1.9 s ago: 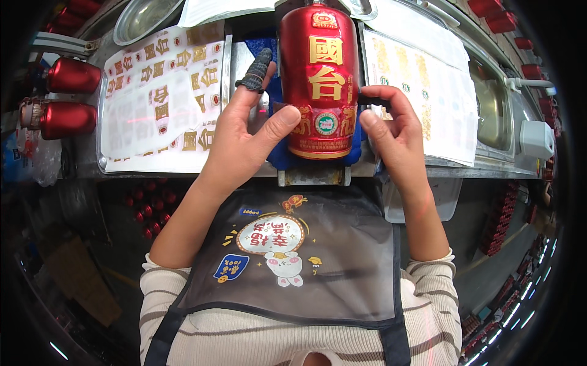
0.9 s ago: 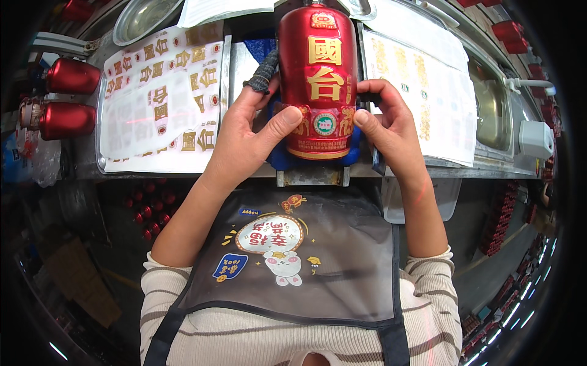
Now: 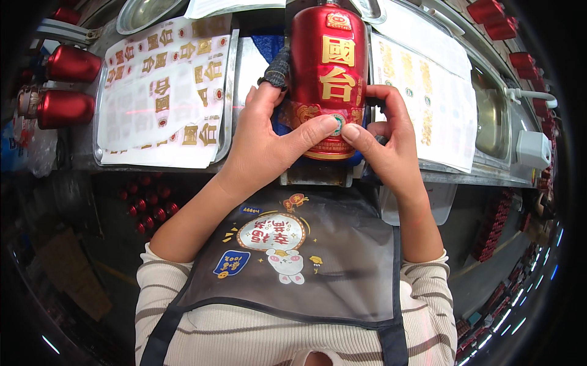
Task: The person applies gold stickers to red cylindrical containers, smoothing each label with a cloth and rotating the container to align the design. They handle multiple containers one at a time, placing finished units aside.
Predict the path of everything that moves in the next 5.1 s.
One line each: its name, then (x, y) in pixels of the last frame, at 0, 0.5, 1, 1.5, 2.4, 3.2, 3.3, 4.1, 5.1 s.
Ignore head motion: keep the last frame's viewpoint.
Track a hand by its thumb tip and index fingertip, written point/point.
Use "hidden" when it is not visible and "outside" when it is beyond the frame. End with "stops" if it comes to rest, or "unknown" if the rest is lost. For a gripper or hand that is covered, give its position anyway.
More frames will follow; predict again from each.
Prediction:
dark blue smoothing scraper: hidden hidden hidden hidden (374, 186) (401, 149) (403, 140) (367, 142) (341, 152)
left hand: (331, 122)/(309, 82) (334, 119)/(312, 86) (327, 129)/(307, 78) (338, 116)/(312, 78) (289, 122)/(279, 80) (314, 134)/(291, 75) (317, 135)/(294, 75) (332, 130)/(312, 96) (301, 179)/(280, 171)
right hand: (344, 127)/(362, 97) (343, 125)/(361, 95) (338, 125)/(361, 96) (346, 113)/(361, 94) (361, 140)/(370, 111) (408, 125)/(395, 107) (416, 126)/(402, 106) (375, 131)/(390, 116) (347, 183)/(329, 178)

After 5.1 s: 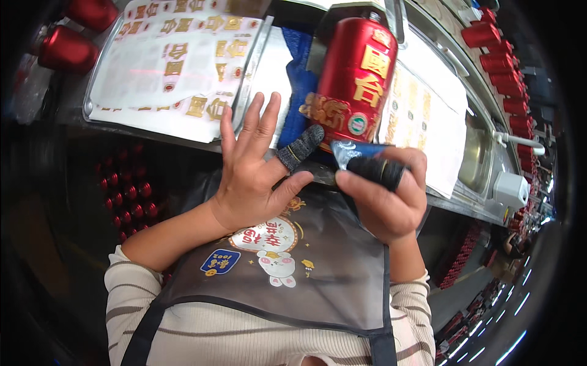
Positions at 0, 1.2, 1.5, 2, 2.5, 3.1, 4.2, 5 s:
red bottle with gold labels: (356, 82) (354, 82) (360, 83) (362, 83) (357, 79) (363, 81) (343, 84) (352, 81)
dark blue smoothing scraper: (356, 154) (377, 182) (363, 180) (393, 157) (338, 158) (355, 148) (398, 150) (365, 175)
left hand: (305, 176)/(282, 165) (348, 128)/(331, 68) (358, 124)/(340, 83) (362, 119)/(347, 72) (333, 101)/(329, 76) (310, 119)/(323, 72) (315, 164)/(326, 86) (357, 112)/(333, 75)
right hand: (354, 185)/(344, 176) (383, 176)/(391, 129) (363, 179)/(370, 129) (394, 156)/(409, 128) (331, 152)/(341, 131) (360, 181)/(351, 157) (401, 141)/(408, 134) (371, 123)/(369, 119)

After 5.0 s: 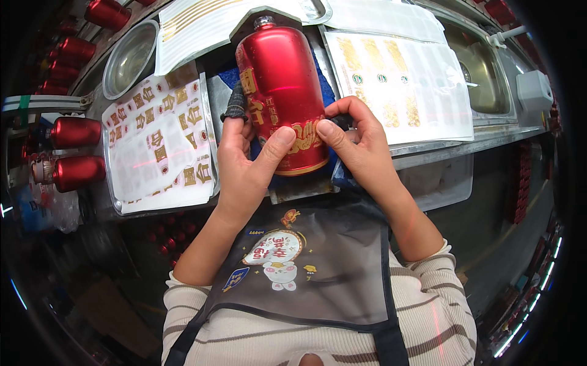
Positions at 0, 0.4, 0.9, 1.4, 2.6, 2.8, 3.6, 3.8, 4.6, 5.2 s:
dark blue smoothing scraper: (341, 174) (352, 176) (347, 181) (358, 137) (355, 124) (354, 122) (323, 167) (318, 182) (298, 191) (357, 141)
left hand: (291, 129)/(267, 100) (296, 133)/(266, 102) (311, 142)/(266, 111) (299, 176)/(250, 104) (303, 168)/(258, 107) (305, 168)/(251, 94) (293, 168)/(281, 118) (309, 167)/(298, 104) (306, 158)/(273, 98) (304, 166)/(247, 100)
right hand: (320, 124)/(326, 116) (321, 128)/(326, 115) (319, 137)/(322, 118) (362, 115)/(357, 101) (349, 109)/(360, 97) (353, 115)/(364, 104) (333, 184)/(325, 180) (324, 192)/(319, 185) (323, 181)/(309, 167) (354, 127)/(363, 116)

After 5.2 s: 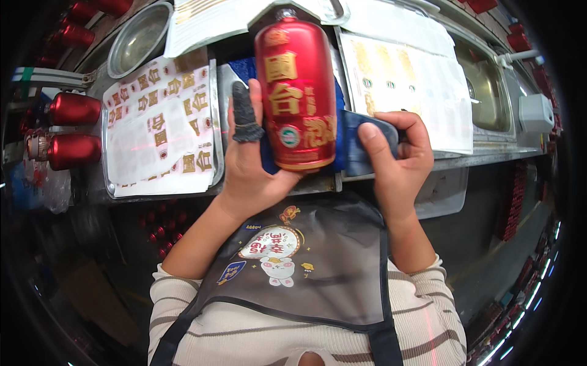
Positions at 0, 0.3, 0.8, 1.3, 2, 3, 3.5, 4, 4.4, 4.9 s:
red bottle with gold labels: (296, 92) (295, 90) (297, 93) (302, 93) (297, 92) (291, 96) (280, 131) (122, 235) (193, 292) (229, 267)
dark blue smoothing scraper: (365, 142) (350, 148) (364, 141) (350, 185) (357, 177) hidden hidden hidden hidden hidden
left hand: (309, 162)/(259, 90) (297, 156)/(260, 93) (302, 164)/(290, 108) (296, 158)/(287, 115) (309, 170)/(280, 101) (248, 32)/(262, 36) (231, 45)/(240, 38) (95, 276)/(88, 270) (187, 290)/(190, 296) (228, 265)/(228, 269)
right hand: (364, 128)/(373, 118) (352, 133)/(362, 126) (379, 121)/(376, 107) (326, 180)/(324, 151) (337, 183)/(345, 153) (293, 174)/(328, 88) (295, 197)/(325, 104) (210, 171)/(144, 126) (210, 115)/(174, 83) (223, 66)/(193, 42)

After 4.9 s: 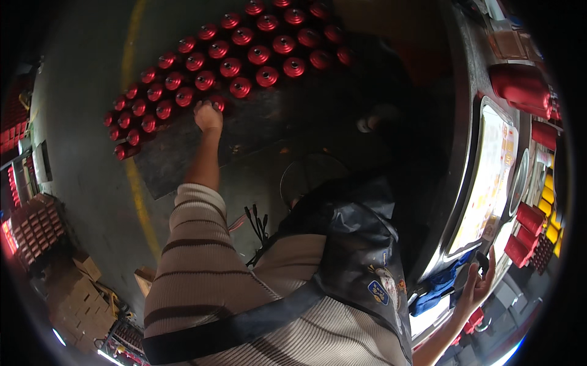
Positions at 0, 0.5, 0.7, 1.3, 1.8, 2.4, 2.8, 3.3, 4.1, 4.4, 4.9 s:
dark blue smoothing scraper: hidden hidden hidden (391, 328) (339, 276) (364, 341) (428, 289) (431, 277) (438, 285) (430, 305) outside
white translucent cover sheet: (439, 300) (439, 300) (439, 300) (439, 300) (439, 300) (439, 300) (439, 300) (436, 296) (432, 301) (440, 295) (416, 351)
left hand: (216, 104)/(210, 103) (217, 97)/(211, 99) (216, 95)/(211, 98) (475, 78)/(471, 72) (504, 180)/(512, 174) (491, 279)/(501, 278) (506, 249)/(512, 243) (510, 224)/(514, 218) (508, 217)/(511, 212) (506, 217)/(510, 212) (502, 227)/(506, 224)
right hand: (477, 265)/(493, 249) (472, 267)/(487, 252) (461, 274)/(479, 259) (415, 314)/(420, 310) (356, 266)/(367, 263) (386, 332)/(386, 330) (446, 284)/(450, 281) (448, 272)/(452, 270) (453, 283)/(451, 280) (442, 314)/(441, 311) outside

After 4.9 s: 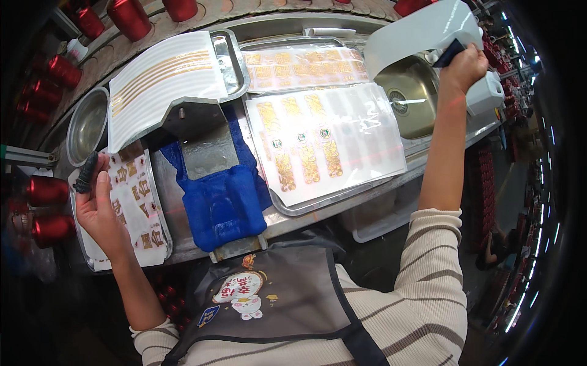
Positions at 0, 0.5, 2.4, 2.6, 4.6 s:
dark blue smoothing scraper: (449, 54) (479, 201) hidden hidden hidden
white translucent cover sheet: (420, 33) (457, 185) hidden hidden hidden
plain red bottle: (53, 229) (53, 229) (204, 190) (217, 185) (237, 179)
left hand: (98, 173)/(96, 156) (91, 175)/(90, 159) (189, 149)/(196, 131) (216, 161)/(202, 141) (125, 110)/(106, 110)
right hand: (469, 42)/(465, 38) (502, 194)/(499, 194) (241, 247)/(240, 164) (246, 237)/(252, 161) (274, 157)/(268, 119)

